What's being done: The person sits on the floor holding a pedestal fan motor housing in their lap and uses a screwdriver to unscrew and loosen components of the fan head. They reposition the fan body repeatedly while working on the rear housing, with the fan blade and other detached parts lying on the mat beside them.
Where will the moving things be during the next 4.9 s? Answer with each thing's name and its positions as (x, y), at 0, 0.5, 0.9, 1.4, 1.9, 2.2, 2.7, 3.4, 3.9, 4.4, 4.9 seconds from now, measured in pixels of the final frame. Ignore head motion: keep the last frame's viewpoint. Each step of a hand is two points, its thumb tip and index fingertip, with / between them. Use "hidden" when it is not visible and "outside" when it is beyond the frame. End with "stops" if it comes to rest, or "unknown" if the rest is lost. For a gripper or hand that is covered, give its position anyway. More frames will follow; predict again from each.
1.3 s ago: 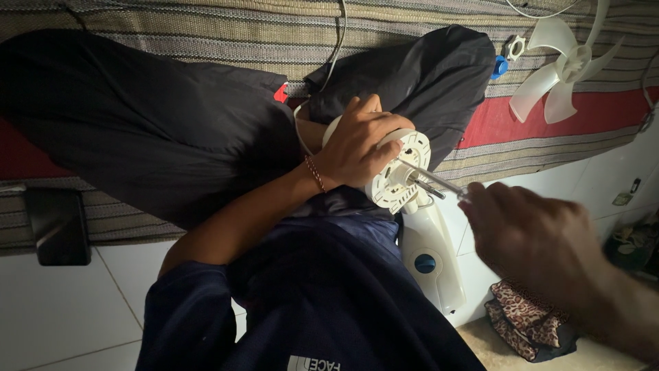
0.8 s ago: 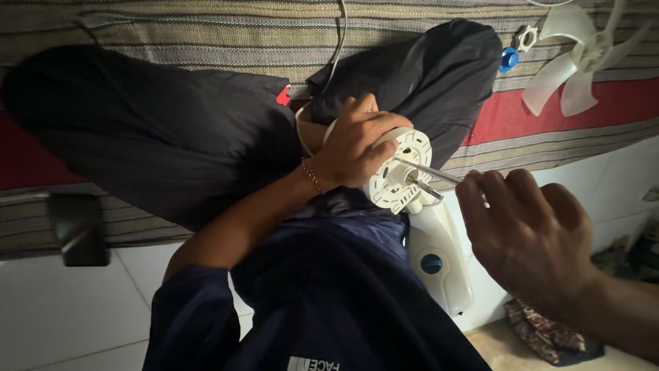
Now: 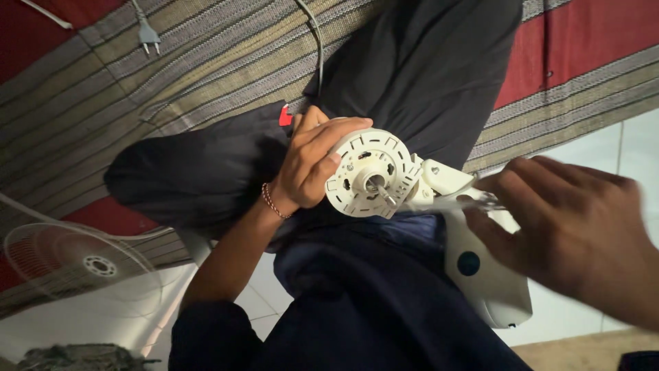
clear-handled screwdriver: (461, 204) (417, 205) (419, 213) (415, 210) (458, 214) (418, 206) (414, 209) stops
left hand: (337, 159)/(363, 121) (353, 224)/(370, 126) (357, 226)/(371, 130) (357, 226)/(369, 130) (355, 224)/(366, 130) (352, 223)/(371, 133) (352, 224)/(371, 129) (351, 225)/(372, 131) (353, 227)/(371, 131) stops
right hand: (479, 223)/(487, 197) (423, 216)/(416, 166) (421, 219)/(419, 173) (419, 218)/(414, 171) (452, 229)/(455, 186) (421, 216)/(423, 178) stops

